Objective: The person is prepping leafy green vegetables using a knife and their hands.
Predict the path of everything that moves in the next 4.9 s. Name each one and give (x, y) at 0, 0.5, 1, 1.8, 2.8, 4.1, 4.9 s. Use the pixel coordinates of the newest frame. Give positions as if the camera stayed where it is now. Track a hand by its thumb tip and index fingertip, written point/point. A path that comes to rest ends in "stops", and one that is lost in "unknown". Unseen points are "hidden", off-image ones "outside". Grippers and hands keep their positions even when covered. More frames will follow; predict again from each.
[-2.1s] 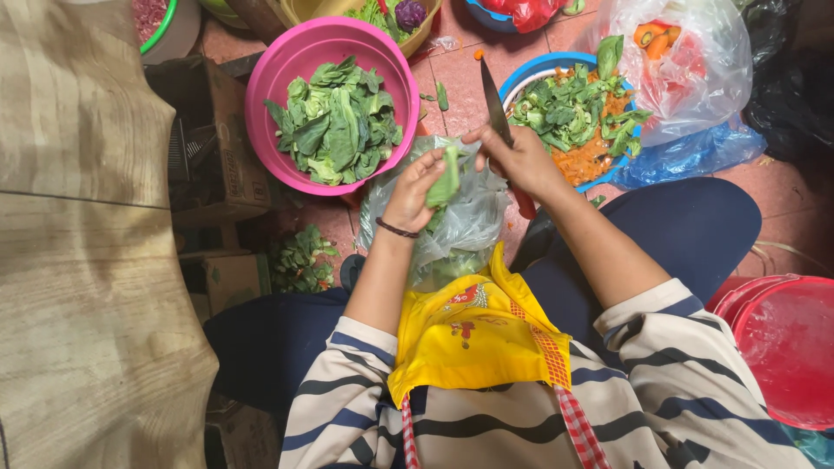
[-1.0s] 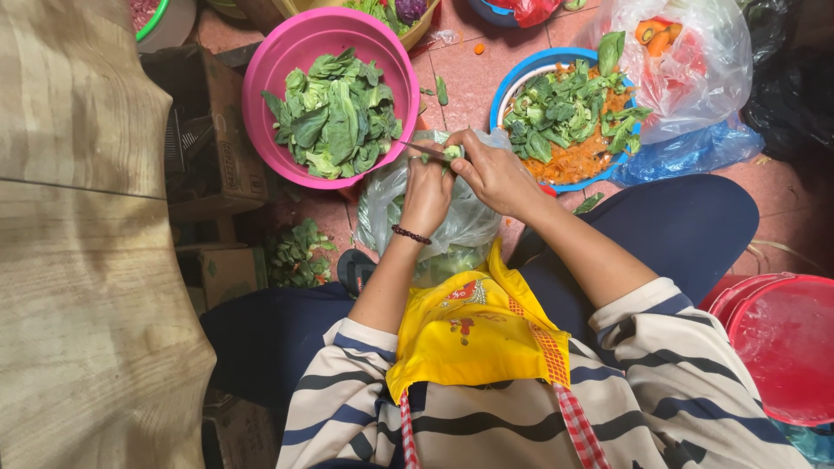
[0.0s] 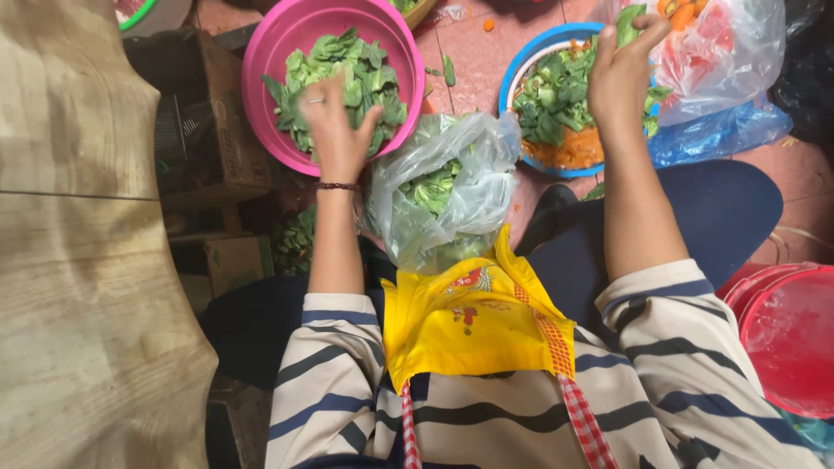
red-handled knife: hidden hidden (509, 103) (483, 118) (592, 35) (531, 70) (508, 108)
leafy green sprig: hidden hidden hidden hidden hidden (456, 163) (474, 137)
left hand: (380, 109)/(343, 68) (421, 182)/(424, 179) (459, 125)/(450, 98) (464, 133)/(452, 103) (369, 92)/(302, 25) (448, 167)/(455, 123) (375, 69)/(355, 57)
right hand: (613, 31)/(641, 22) (602, 36)/(613, 43) (480, 130)/(482, 120) (473, 121)/(455, 92) (598, 27)/outside (512, 80)/(510, 81) (481, 124)/(481, 114)

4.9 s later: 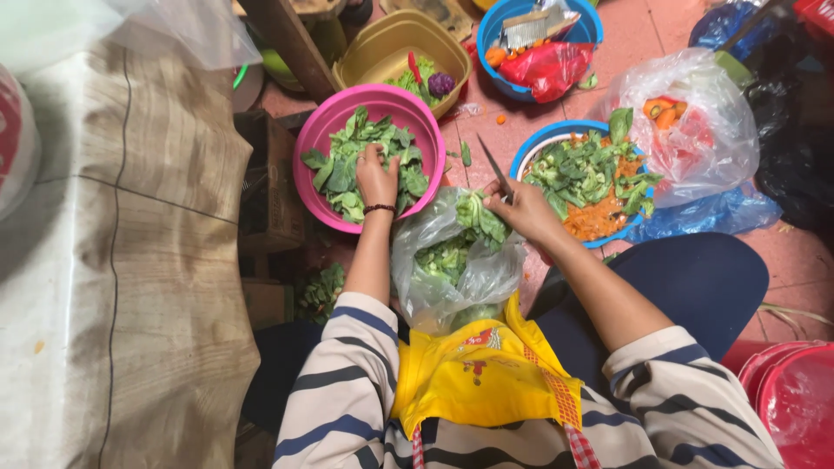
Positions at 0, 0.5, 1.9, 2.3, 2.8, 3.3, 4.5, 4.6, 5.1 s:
red-handled knife: (509, 193) (513, 187) (516, 179) (478, 211) (482, 219) (481, 216) (597, 144) (591, 140) (587, 145)
leafy green sprig: (481, 216) (485, 213) (460, 210) (462, 212) (461, 216) (463, 211) hidden hidden hidden
left hand: (398, 160)/(383, 151) (351, 168)/(356, 159) (450, 202)/(453, 173) (479, 224)/(462, 187) (459, 221)/(453, 196) (464, 233)/(458, 230) (447, 266)/(441, 265) (439, 275)/(431, 275) (430, 261)/(432, 253)
right hand: (487, 205)/(487, 197) (495, 200)/(494, 190) (527, 167)/(496, 163) (477, 211)/(465, 183) (473, 216)/(462, 193) (467, 214)/(474, 203) (596, 136)/(612, 121) (592, 135)/(609, 120) (590, 136)/(602, 124)

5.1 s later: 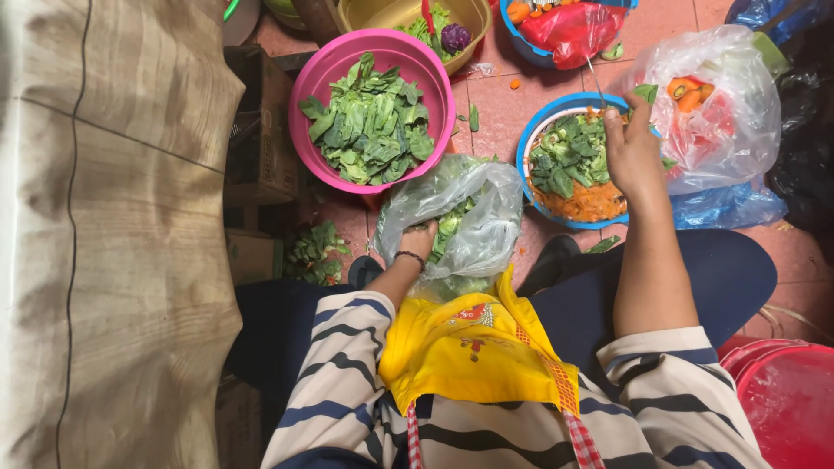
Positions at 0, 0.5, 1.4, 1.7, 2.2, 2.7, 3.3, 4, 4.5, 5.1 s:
red-handled knife: (610, 120) (568, 120) (486, 168) (525, 159) (531, 157) (555, 145) (575, 154) (615, 149) (568, 163) (504, 182)
leafy green sprig: hidden (453, 196) (462, 170) (480, 182) (484, 175) (494, 174) (494, 177) hidden hidden hidden
leafy green sprig: hidden hidden hidden hidden hidden hidden hidden (460, 222) (465, 209) (468, 192)
left hand: (424, 228)/(427, 220) (455, 171)/(462, 177) (477, 169)/(469, 160) (499, 187)/(493, 174) (498, 186)/(490, 159) (498, 185)/(495, 162) (481, 174)/(494, 164) (449, 211)/(448, 224) (462, 208)/(475, 199) (481, 194)/(474, 179)
right hand: (615, 111)/(629, 99) (570, 117)/(565, 111) (479, 168)/(477, 151) (516, 138)/(512, 152) (496, 167)/(504, 162) (520, 144)/(518, 144) (535, 165)/(541, 139) (585, 146)/(589, 131) (582, 130)/(569, 142) (492, 182)/(473, 157)

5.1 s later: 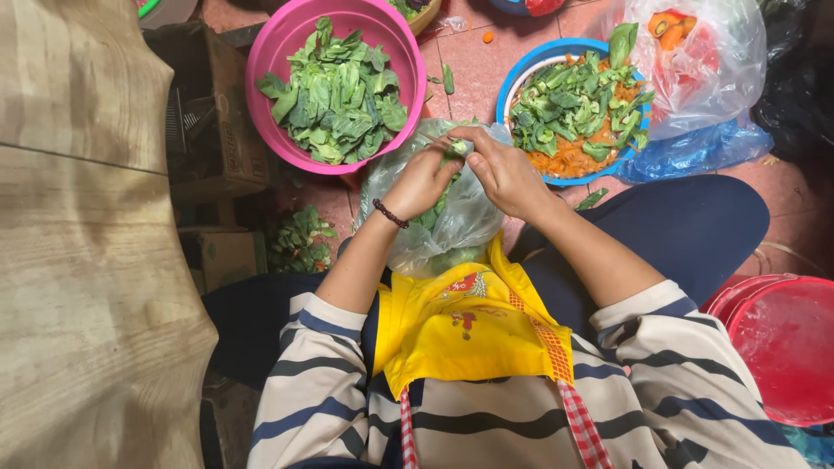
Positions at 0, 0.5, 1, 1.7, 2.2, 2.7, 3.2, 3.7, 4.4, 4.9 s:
red-handled knife: (485, 154) (476, 156) (516, 129) (576, 89) (569, 94) (490, 132) (478, 143) (517, 118) (569, 86) (567, 94)
leafy green sprig: (450, 167) (463, 150) hidden hidden hidden hidden hidden hidden hidden hidden
leafy green sprig: hidden hidden hidden hidden (457, 206) (451, 148) (458, 142) (439, 138) hidden hidden
left hand: (464, 168)/(456, 152) (467, 169)/(464, 176) (398, 119)/(367, 82) (477, 241)/(473, 232) (453, 218)/(455, 212) (448, 154)/(456, 131) (460, 149)/(455, 138) (443, 148)/(439, 133) (429, 217)/(425, 220) (417, 199)/(413, 201)
right hand: (471, 154)/(450, 130) (466, 154)/(467, 147) (626, 62)/(653, 32) (579, 83)/(597, 58) (571, 88)/(585, 61) (484, 138)/(467, 120) (469, 143)/(462, 127) (492, 108)/(499, 119) (567, 82)/(576, 76) (570, 88)/(577, 89)

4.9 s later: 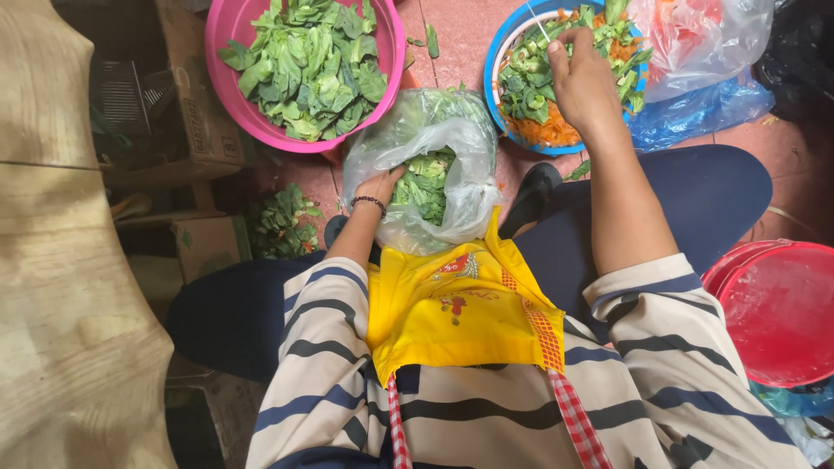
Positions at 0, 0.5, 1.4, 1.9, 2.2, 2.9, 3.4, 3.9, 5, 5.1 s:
red-handled knife: (554, 52) (534, 66) (481, 96) (482, 89) (459, 133) (513, 65) (549, 20) (585, 71) (548, 65) (537, 71)
clear plastic bag of greens: (425, 169) (421, 180) (421, 180) (421, 180) (421, 180) (421, 180) (421, 180) (421, 180) (449, 172) (445, 174)
leafy green sprig: hidden hidden (434, 137) (406, 134) (420, 131) (376, 84) hidden hidden hidden hidden
left hand: (402, 171)/(398, 173) (396, 174)/(396, 172) (397, 87)/(381, 74) (417, 120)/(441, 102) (427, 126)/(434, 117) (398, 100)/(381, 76) (406, 145)/(417, 156) (386, 183)/(384, 184) (413, 163)/(417, 156) (413, 160)/(418, 154)
right hand: (557, 45)/(565, 45) (530, 58)/(540, 55) (443, 123)/(447, 99) (491, 82)/(455, 60) (448, 123)/(427, 84) (544, 22)/(555, 29) (547, 33)/(560, 28) (569, 61)/(594, 47) (509, 98)/(523, 31) (492, 101)/(501, 59)

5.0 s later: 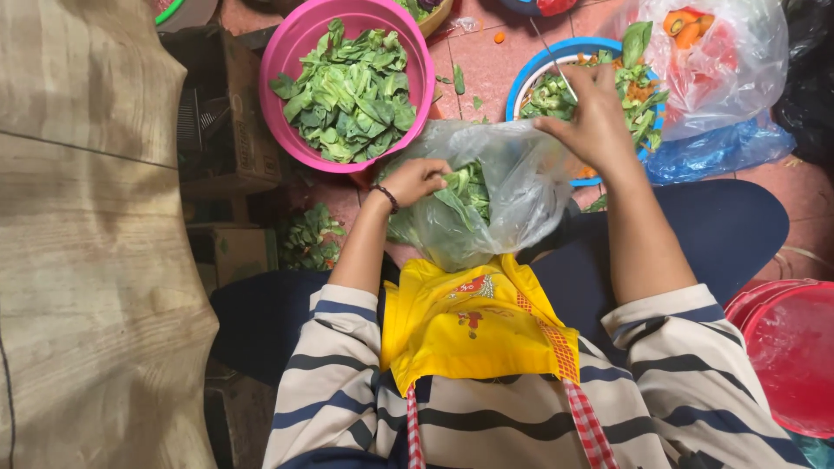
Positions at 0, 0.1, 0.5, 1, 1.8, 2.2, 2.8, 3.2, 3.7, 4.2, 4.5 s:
red-handled knife: (576, 99) (565, 103) (511, 139) (554, 102) (518, 116) (496, 119) (476, 138) (577, 68) (490, 137) (489, 124) (481, 140)
leafy green sprig: (459, 190) (461, 187) (473, 177) (485, 154) (456, 148) (460, 145) (466, 160) (346, 124) (447, 140) (460, 136) (456, 136)
left hand: (443, 186)/(447, 180) (443, 183)/(448, 178) (457, 151)/(468, 148) (470, 171)/(472, 137) (419, 135)/(414, 117) (472, 151)/(474, 136) (473, 161)/(474, 161) (304, 103)/(328, 104) (444, 139)/(440, 123) (461, 144)/(467, 137) (467, 143)/(462, 133)
right hand: (538, 128)/(553, 69) (522, 129)/(532, 92) (484, 152)/(485, 151) (530, 91)/(533, 95) (488, 117)/(488, 115) (494, 103)/(481, 107) (469, 130)/(480, 135) (578, 59)/(616, 45) (455, 145)/(455, 125) (494, 111)/(472, 106) (478, 126)/(460, 116)

